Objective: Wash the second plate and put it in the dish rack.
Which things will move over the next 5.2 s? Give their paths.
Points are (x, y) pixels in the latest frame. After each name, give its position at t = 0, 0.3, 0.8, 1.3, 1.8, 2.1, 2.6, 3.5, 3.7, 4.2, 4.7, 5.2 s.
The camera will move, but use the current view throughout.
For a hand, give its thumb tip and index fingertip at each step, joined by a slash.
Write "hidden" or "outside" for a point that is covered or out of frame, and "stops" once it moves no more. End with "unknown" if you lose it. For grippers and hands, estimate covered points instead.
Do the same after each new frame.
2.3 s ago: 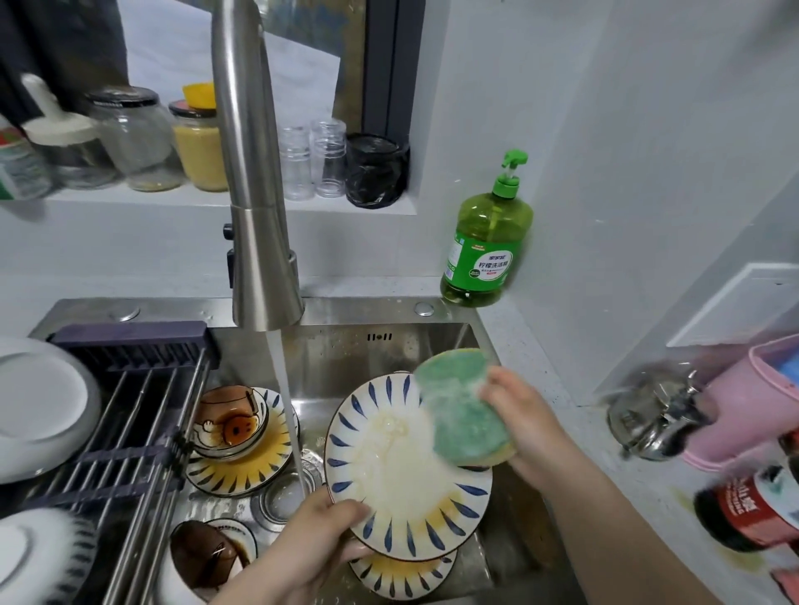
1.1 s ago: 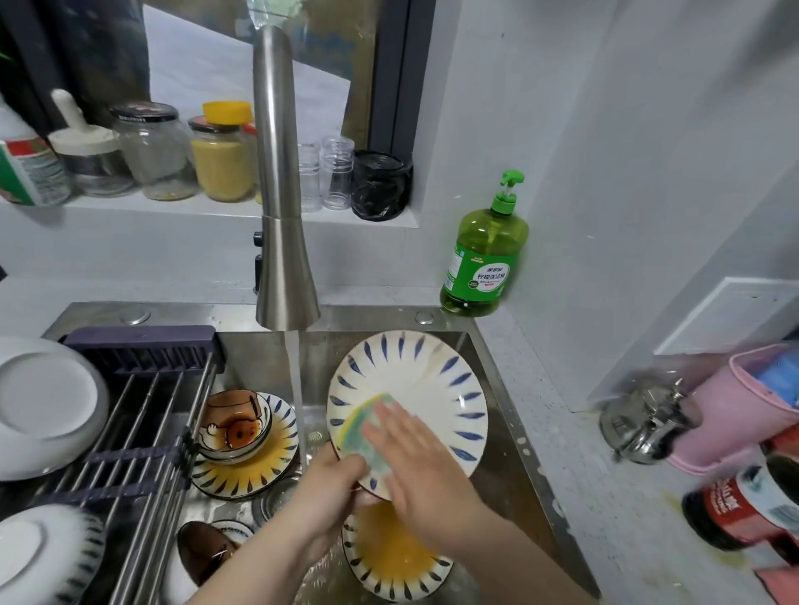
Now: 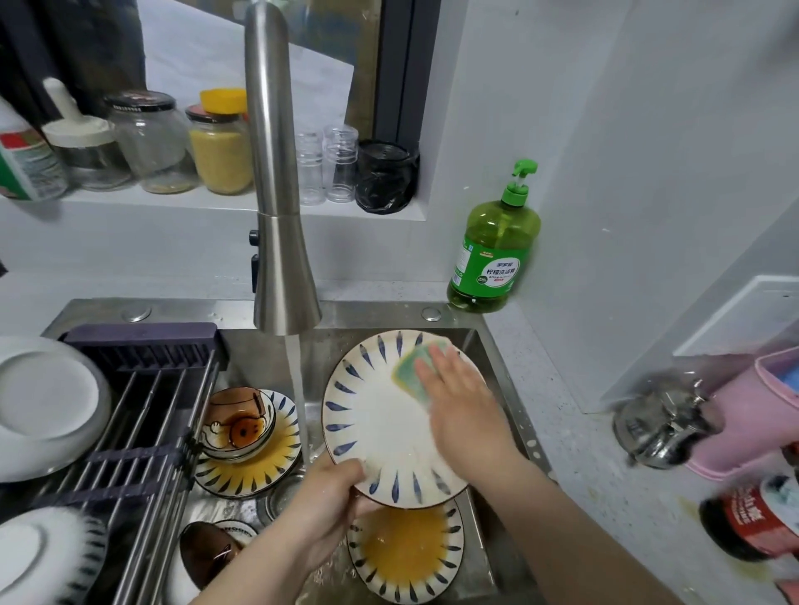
white plate with blue petal rim: (402, 419) (415, 425) (413, 426) (445, 432) (444, 431) (436, 430) (429, 440) (419, 444) (419, 436) (418, 405) (424, 428) (423, 472)
yellow and green sponge: (419, 368) (362, 396) (386, 374) (440, 380) (502, 381) (512, 377) (512, 371) (434, 382) (434, 382) (436, 431) (513, 413) (432, 358)
left hand: (374, 478)/(391, 445) (378, 488)/(400, 457) (375, 490)/(395, 459) (410, 476)/(422, 423) (462, 518)/(421, 422) (387, 428)/(398, 421) (419, 485)/(414, 435) (421, 494)/(412, 437) (408, 476)/(405, 424) (404, 409)/(397, 391) (403, 478)/(403, 417) (423, 521)/(420, 457)
right hand: (443, 397)/(417, 332) (388, 413)/(364, 355) (412, 391)/(388, 339) (406, 382)/(443, 349) (436, 409)/(468, 382) (459, 409)/(459, 388) (506, 360)/(514, 349) (433, 406)/(430, 350) (425, 412)/(427, 359) (428, 472)/(431, 416) (502, 424)/(530, 387) (447, 375)/(429, 340)

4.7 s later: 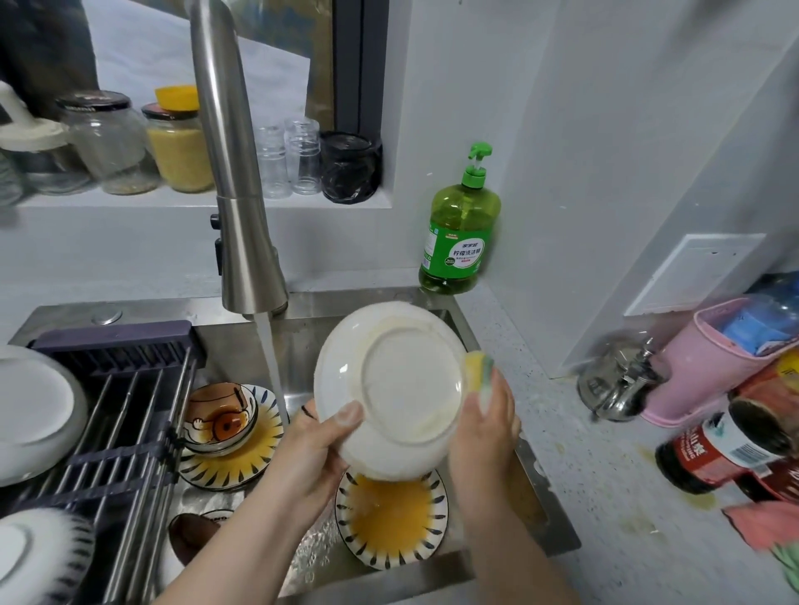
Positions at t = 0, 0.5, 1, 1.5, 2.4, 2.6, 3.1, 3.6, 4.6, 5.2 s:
white plate with blue petal rim: (392, 390) (392, 429) (387, 405) (378, 398) (425, 421) (437, 413) (408, 435) (388, 428) (410, 437) (390, 432)
yellow and green sponge: (478, 377) (399, 330) (405, 355) (387, 427) (495, 380) (513, 379) (445, 372) (429, 410) (375, 411) (400, 447)
left hand: (370, 431)/(374, 386) (390, 467)/(392, 420) (364, 438)/(373, 399) (357, 408)/(362, 402) (399, 498)/(401, 428) (397, 482)/(383, 421) (353, 417)/(368, 417) (325, 402)/(348, 415) (341, 405)/(368, 432) (326, 405)/(349, 428)
right hand: (469, 387)/(493, 352) (413, 343)/(396, 315) (401, 397)/(396, 342) (399, 451)/(382, 418) (482, 419)/(463, 391) (494, 420)/(479, 388) (440, 385)/(444, 340) (452, 415)/(428, 386) (394, 425)/(373, 405) (425, 475)/(401, 454)

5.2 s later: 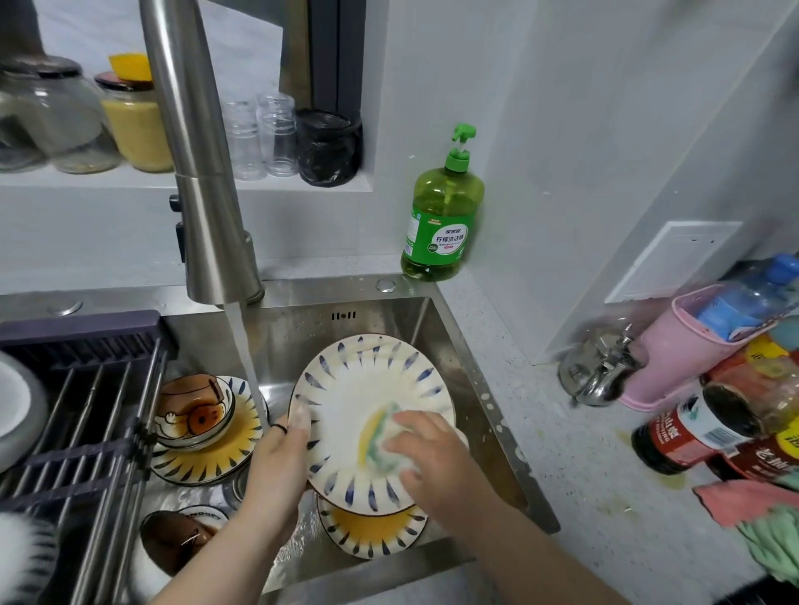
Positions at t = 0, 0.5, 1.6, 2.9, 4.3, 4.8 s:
white plate with blue petal rim: (372, 424) (373, 433) (296, 406) (258, 382) (254, 401) (257, 404)
yellow and green sponge: (382, 439) (516, 395) stops
left hand: (305, 398)/(328, 421) (309, 404)/(336, 427) (251, 434)/(269, 433) (241, 453)/(249, 434) (208, 456)/(222, 435) (217, 463)/(231, 445)
right hand: (408, 466)/(383, 445) (522, 392)/(510, 386) (338, 438)/(327, 443) (282, 431)/(279, 437) (297, 451)/(296, 443) (312, 431)/(302, 420)

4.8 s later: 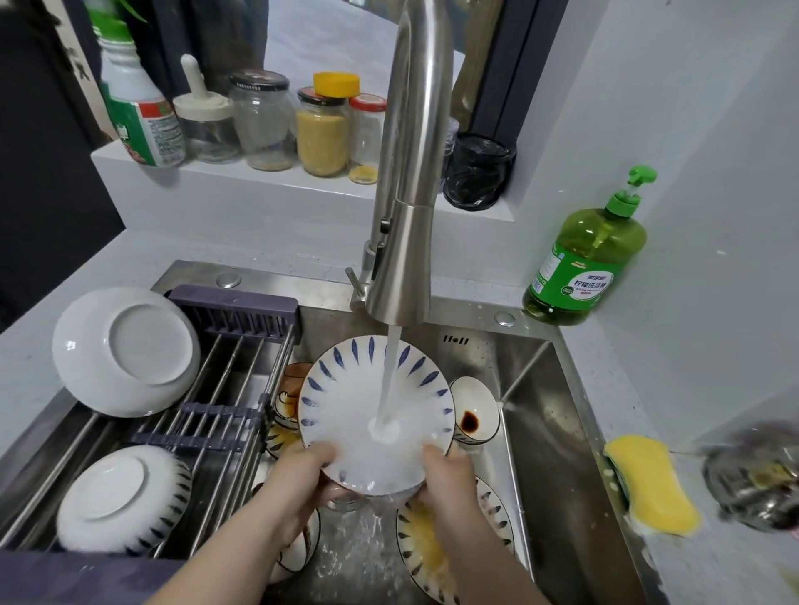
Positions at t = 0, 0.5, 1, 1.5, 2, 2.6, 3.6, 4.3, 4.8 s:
white plate with blue petal rim: (376, 415) (405, 465) (407, 453) (397, 426) (389, 430) (384, 431) (385, 427) (388, 397) (413, 444)
left hand: (333, 462)/(350, 451) (346, 436)/(367, 457) (345, 423)/(373, 440) (340, 414)/(369, 427) (336, 420)/(360, 432) (349, 417)/(371, 430) (366, 431)/(374, 417) (348, 378)/(369, 378) (379, 421)/(394, 412)
right hand: (421, 457)/(412, 443) (339, 473)/(350, 404) (344, 454)/(341, 400) (351, 411)/(361, 361) (375, 408)/(373, 367) (400, 450)/(395, 457) (342, 371)/(343, 382) (423, 405)/(447, 386) (364, 400)/(350, 381)

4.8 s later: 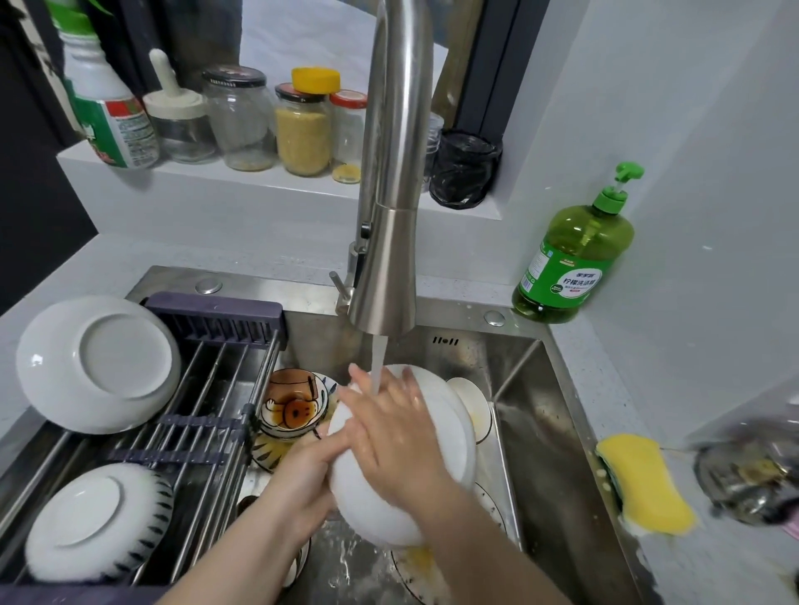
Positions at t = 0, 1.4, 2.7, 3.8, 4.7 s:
white plate with blue petal rim: (402, 454) (382, 414) (416, 448) (203, 415) (134, 362)
left hand: (366, 432)/(383, 421) (331, 423)/(297, 399) (352, 469)/(365, 472) (139, 386)/(138, 386) (114, 328)/(93, 325)
right hand: (350, 411)/(336, 390) (461, 366)/(454, 399) (480, 379)/(464, 420) (276, 390)/(277, 388) (114, 353)/(159, 340)

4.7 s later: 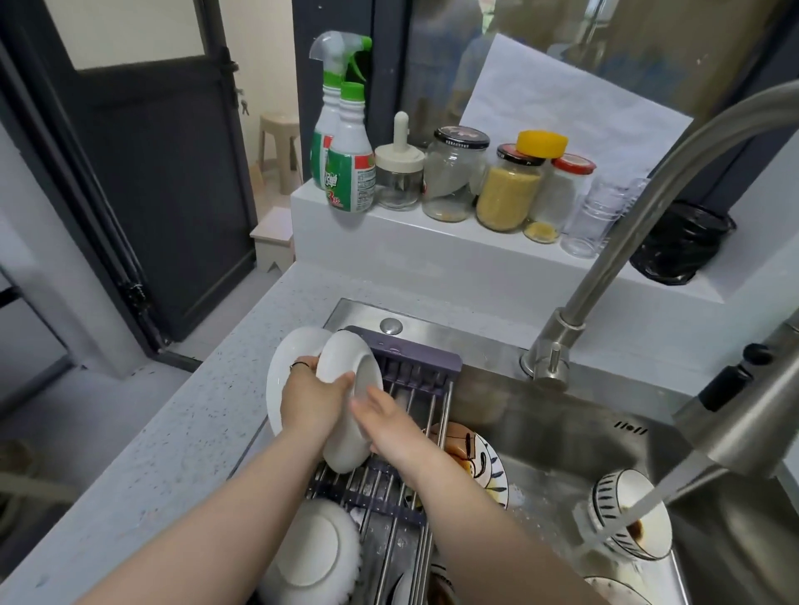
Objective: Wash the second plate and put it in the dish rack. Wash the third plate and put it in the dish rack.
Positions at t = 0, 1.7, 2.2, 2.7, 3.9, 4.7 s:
white plate with blue petal rim: (614, 593) hidden outside outside outside outside

